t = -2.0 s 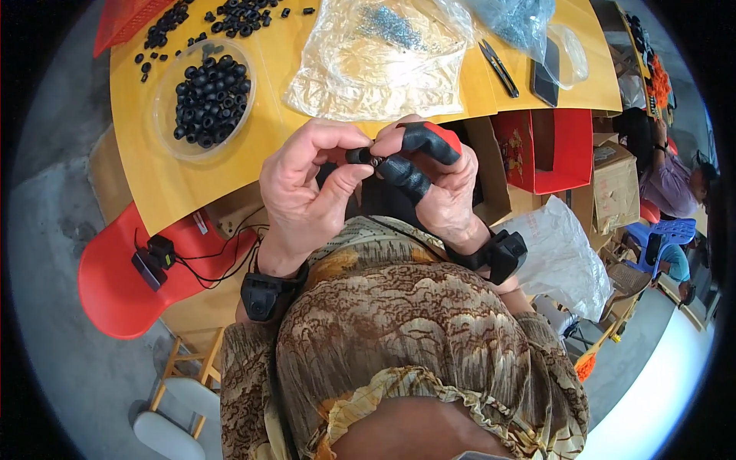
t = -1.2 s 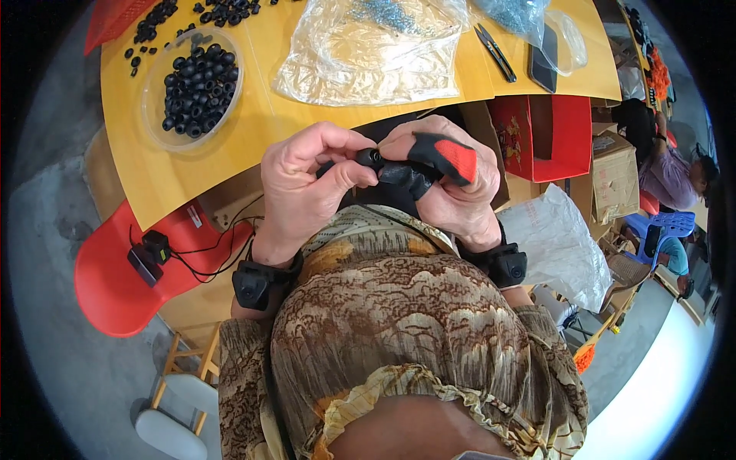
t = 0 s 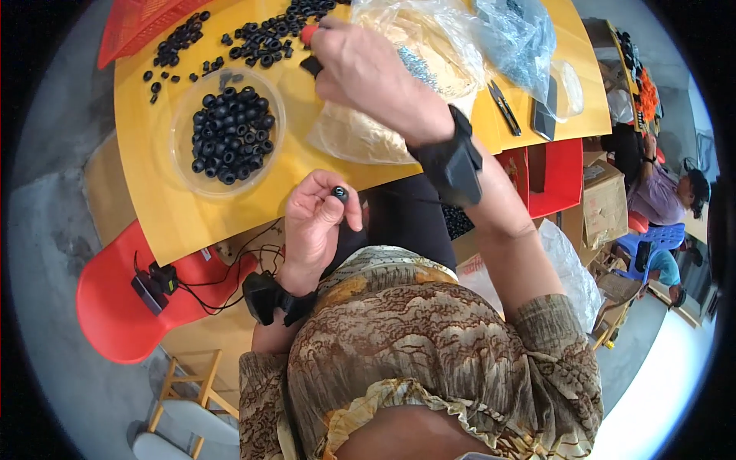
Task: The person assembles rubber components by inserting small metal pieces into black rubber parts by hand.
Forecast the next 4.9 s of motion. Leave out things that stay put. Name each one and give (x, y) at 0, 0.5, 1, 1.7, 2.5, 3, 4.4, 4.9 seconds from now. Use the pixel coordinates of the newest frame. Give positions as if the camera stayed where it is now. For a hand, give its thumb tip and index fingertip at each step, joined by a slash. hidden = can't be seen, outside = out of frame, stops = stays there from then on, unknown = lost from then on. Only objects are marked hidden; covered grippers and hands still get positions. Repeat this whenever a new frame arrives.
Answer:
round black hollow shell: (339, 193) (360, 186) (368, 186) (353, 186) (348, 176) (353, 182) (394, 217) (400, 218)
small metal spring: (339, 192) (359, 182) (367, 183) (352, 183) (348, 174) (353, 179) hidden hidden
small black cylindrical plug: (338, 47) (338, 47) (338, 47) (338, 47) hidden hidden (412, 219) (415, 224)
left hand: (334, 201)/(343, 188) (349, 189)/(362, 180) (366, 192)/(371, 179) (352, 189)/(357, 175) (346, 180)/(349, 168) (358, 187)/(357, 174) (399, 220)/(396, 210) (400, 219)/(399, 211)
right hand: (328, 67)/(324, 53) (475, 98)/(473, 88) (466, 93)/(465, 83) (449, 88)/(449, 74) (342, 43)/(332, 37) (396, 124)/(383, 106) (419, 220)/(420, 214) (420, 228)/(425, 217)

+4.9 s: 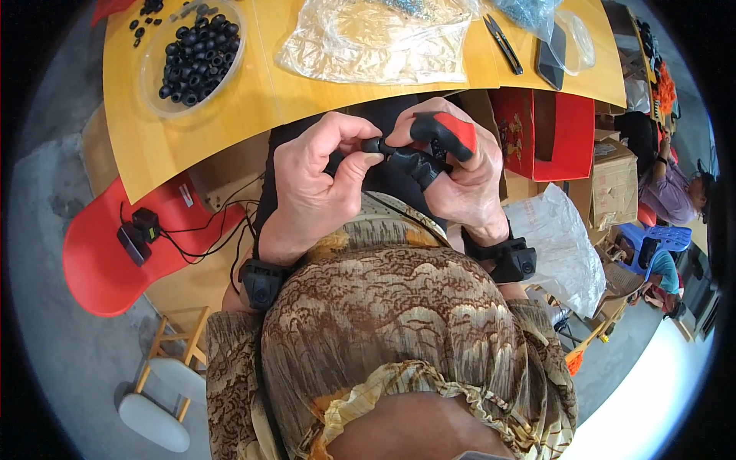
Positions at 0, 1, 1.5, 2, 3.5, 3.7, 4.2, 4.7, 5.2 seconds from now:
round black hollow shell: (371, 145) (376, 154) (388, 172) (392, 170) hidden hidden hidden hidden hidden
small black cylindrical plug: (388, 148) (391, 157) (402, 175) hidden hidden hidden hidden hidden hidden
left hand: (373, 147)/(370, 135) (382, 151)/(376, 145) (393, 165)/(391, 164) (388, 166)/(391, 162) (440, 125)/(446, 119) (408, 107)/(415, 86) (200, 67)/(239, 41) (207, 88)/(226, 53) (232, 111)/(259, 71)
right hand: (396, 157)/(399, 139) (393, 165)/(402, 153) (405, 181)/(410, 173) (402, 190)/(410, 176) (407, 149)/(392, 147) (438, 124)/(421, 123) (456, 133)/(456, 98) outside outside

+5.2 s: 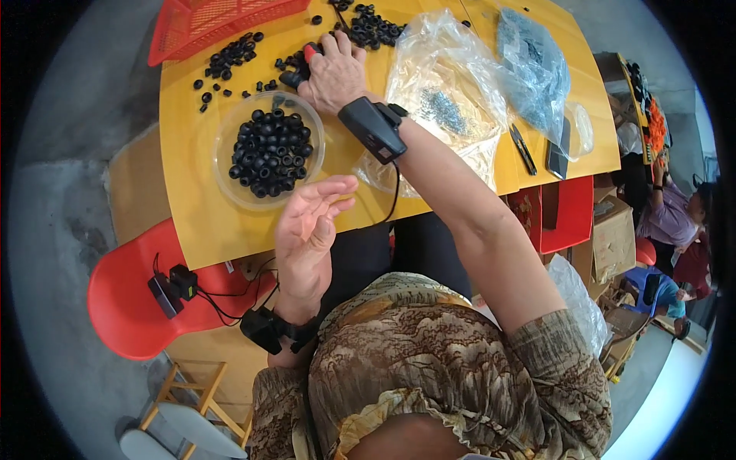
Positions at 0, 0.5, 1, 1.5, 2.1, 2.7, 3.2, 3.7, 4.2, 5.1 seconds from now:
handful of small black parts: (299, 64) (302, 67) (314, 70) hidden hidden hidden hidden hidden hidden hidden
left hand: (328, 218)/(339, 184) (347, 218)/(358, 193) (364, 219)/(375, 200) (366, 219)/(375, 201) (372, 215)/(380, 202) (371, 214)/(381, 203) (380, 220)/(389, 209) (395, 224)/(403, 214) unknown
right hand: (307, 82)/(313, 54) (319, 84)/(323, 67) (312, 90)/(322, 73) (316, 86)/(326, 72) (313, 92)/(322, 76) (310, 97)/(319, 79) (307, 94)/(313, 81) (306, 95)/(310, 83) (302, 98)/(310, 84) (308, 73)/(318, 68)

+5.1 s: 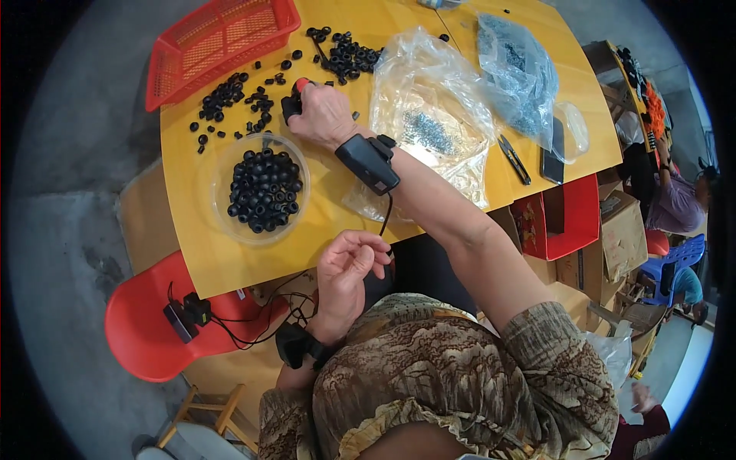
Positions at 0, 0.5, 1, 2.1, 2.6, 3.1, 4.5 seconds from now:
handful of small black parts: hidden (350, 94) (468, 111) (453, 123) stops
clear plastic bowl of black shells: (261, 189) (261, 189) (261, 189) (261, 189) (261, 189) (245, 194) (277, 172)
left hand: (369, 246)/(376, 240) (360, 232)/(371, 228) (348, 221)/(359, 220) (358, 238)/(368, 236) (306, 237)/(316, 228) (224, 224)/(208, 208) (246, 214)/(223, 201)
right hand: (294, 107)/(304, 100) (332, 76)/(327, 84) (453, 101)/(456, 105) (473, 99)/(464, 100) (343, 117)/(344, 102) (314, 187)/(296, 168) (340, 142)/(340, 130)

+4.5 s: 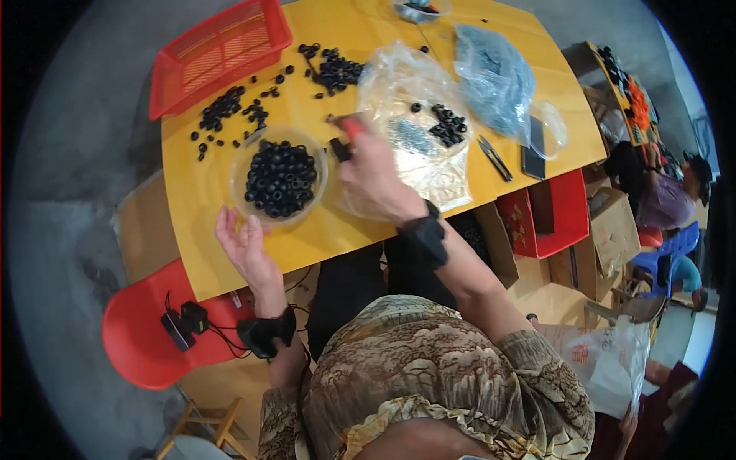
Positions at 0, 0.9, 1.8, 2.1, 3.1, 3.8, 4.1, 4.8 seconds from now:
small metal spring: hidden hidden (378, 173) (374, 171) hidden hidden hidden (410, 240)
left hand: (245, 223)/(221, 212) (338, 225)/(346, 217) (372, 173)/(376, 171) (368, 172)/(373, 170) (387, 169)/(379, 152) (289, 159)/(282, 151) (289, 156)/(283, 150) (381, 239)/(383, 229)
right hand: (333, 148)/(332, 136) (427, 161)/(432, 154) (422, 163)/(424, 142) (401, 176)/(401, 157) (427, 166)/(428, 162) (432, 188)/(433, 183) (429, 192)/(430, 187) (419, 246)/(418, 237)

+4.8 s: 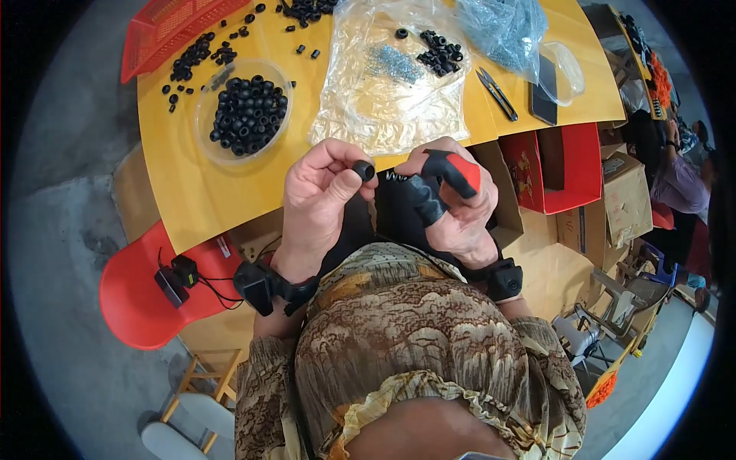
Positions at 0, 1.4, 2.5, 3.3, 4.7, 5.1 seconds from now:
small metal spring: (394, 176) (333, 153) (346, 147) (359, 132) (381, 175) (395, 190)
round black hollow shell: (363, 171) (333, 154) (346, 150) (360, 135) (378, 177) (392, 189)
small black cylindrical plug: hidden hidden hidden (410, 104) (408, 189) (415, 193)
left hand: (358, 173)/(363, 162) (329, 157)/(339, 150) (342, 151)/(349, 146) (354, 138)/(362, 129) (382, 179)/(380, 170) (395, 195)/(394, 181)
right hand: (406, 184)/(405, 172) (443, 93)/(448, 87) (428, 60)/(421, 51) (422, 107)/(419, 82) (413, 196)/(416, 184) (421, 200)/(426, 187)

